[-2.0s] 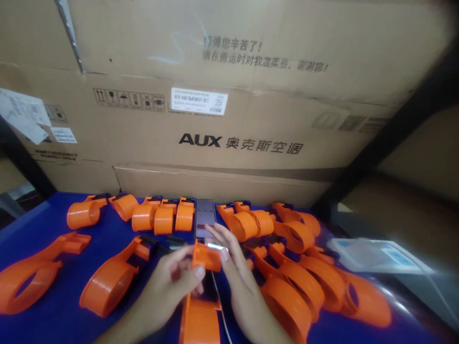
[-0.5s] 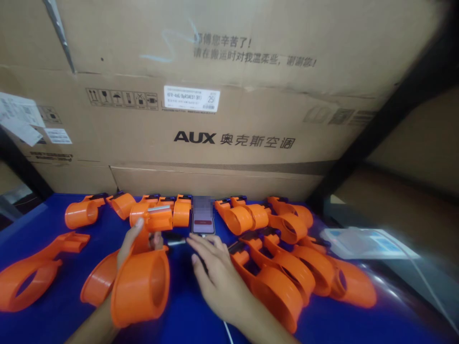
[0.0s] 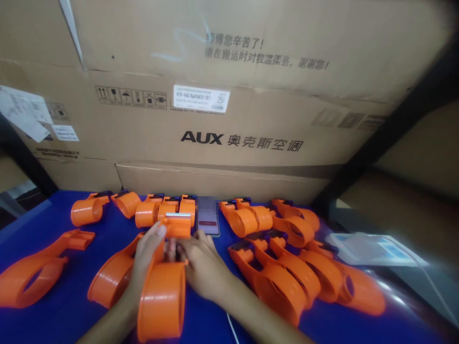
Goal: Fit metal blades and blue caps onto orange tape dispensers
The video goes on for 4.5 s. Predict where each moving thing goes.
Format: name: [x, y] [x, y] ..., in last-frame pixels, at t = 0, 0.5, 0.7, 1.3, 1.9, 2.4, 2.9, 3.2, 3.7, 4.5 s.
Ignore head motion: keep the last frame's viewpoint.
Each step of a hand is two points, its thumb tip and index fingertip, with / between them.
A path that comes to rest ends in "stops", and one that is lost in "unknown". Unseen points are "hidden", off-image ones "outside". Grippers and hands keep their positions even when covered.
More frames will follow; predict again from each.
orange tape dispenser: [160, 276] [174, 284] [187, 282] [193, 287] [179, 287] [183, 286] [187, 285] stops
metal blade: [174, 212] [184, 217] [189, 219] [193, 224] [186, 220] [186, 222] [188, 224] stops
black plastic insert: hidden [203, 239] [215, 212] [194, 230] [186, 226] [186, 229] [188, 230] stops
small blue cap: hidden hidden hidden hidden hidden [215, 236] [217, 229] [215, 226] [207, 234] [200, 243]
right hand: [184, 250]/[173, 246] [204, 238]/[195, 229] [221, 222]/[216, 206] [209, 234]/[199, 222] [216, 274]/[200, 264] [210, 234]/[207, 239] [219, 225]/[223, 207] [218, 228]/[220, 219] [205, 236]/[214, 236] [209, 247]/[206, 253]

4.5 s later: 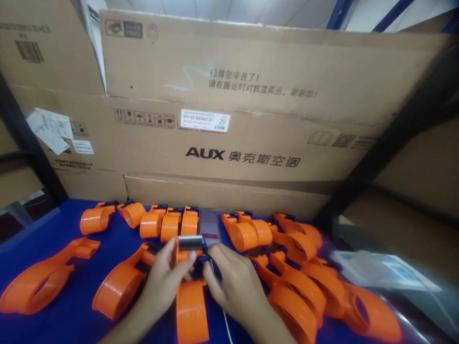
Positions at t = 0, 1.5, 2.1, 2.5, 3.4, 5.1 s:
orange tape dispenser: [191, 299] [174, 286] [164, 294] [200, 282] [208, 281] [179, 248]
small blue cap: [202, 256] [167, 234] [170, 245] [173, 252] [178, 255] hidden
glossy blue cover plate: hidden hidden hidden [211, 223] [222, 241] [203, 260]
left hand: [195, 250]/[194, 242] [172, 235]/[190, 242] [141, 245]/[176, 244] [178, 250]/[178, 227] [184, 256]/[179, 235] [186, 254]/[180, 230]
right hand: [211, 260]/[208, 267] [210, 251]/[202, 246] [204, 265]/[195, 265] [226, 231]/[223, 227] [221, 243]/[215, 226] [210, 272]/[204, 237]

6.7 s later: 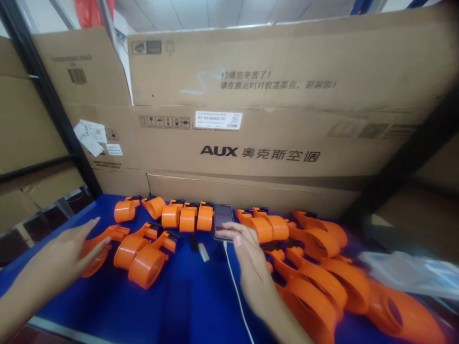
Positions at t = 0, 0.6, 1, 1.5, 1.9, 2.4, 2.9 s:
orange tape dispenser: [99, 251] [125, 244] [204, 269] [194, 257] [192, 261] [198, 275] [199, 276]
metal blade: [203, 252] [203, 252] hidden hidden hidden [226, 229] [229, 229]
left hand: [106, 242]/[102, 220] [140, 263]/[141, 238] [202, 278]/[204, 243] [198, 221]/[195, 225] [194, 227]/[189, 222] [201, 233]/[200, 237] [202, 233]/[202, 242]
right hand: [236, 235]/[218, 231] [226, 239]/[214, 232] [232, 227]/[223, 225] [225, 234]/[218, 233] [208, 259]/[207, 259] [235, 226]/[236, 233] [237, 221]/[236, 228]

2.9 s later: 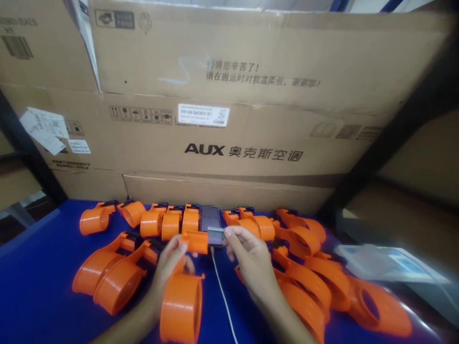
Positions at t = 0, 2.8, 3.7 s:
orange tape dispenser: [183, 293] [178, 290] [197, 295]
metal blade: [217, 235] [183, 224] [201, 236]
black plastic insert: hidden [187, 258] [214, 228]
left hand: [187, 242]/[187, 251] [177, 236]/[176, 253] [197, 249]/[197, 240]
right hand: [225, 227]/[223, 233] [187, 277]/[184, 272] [225, 236]/[219, 224]

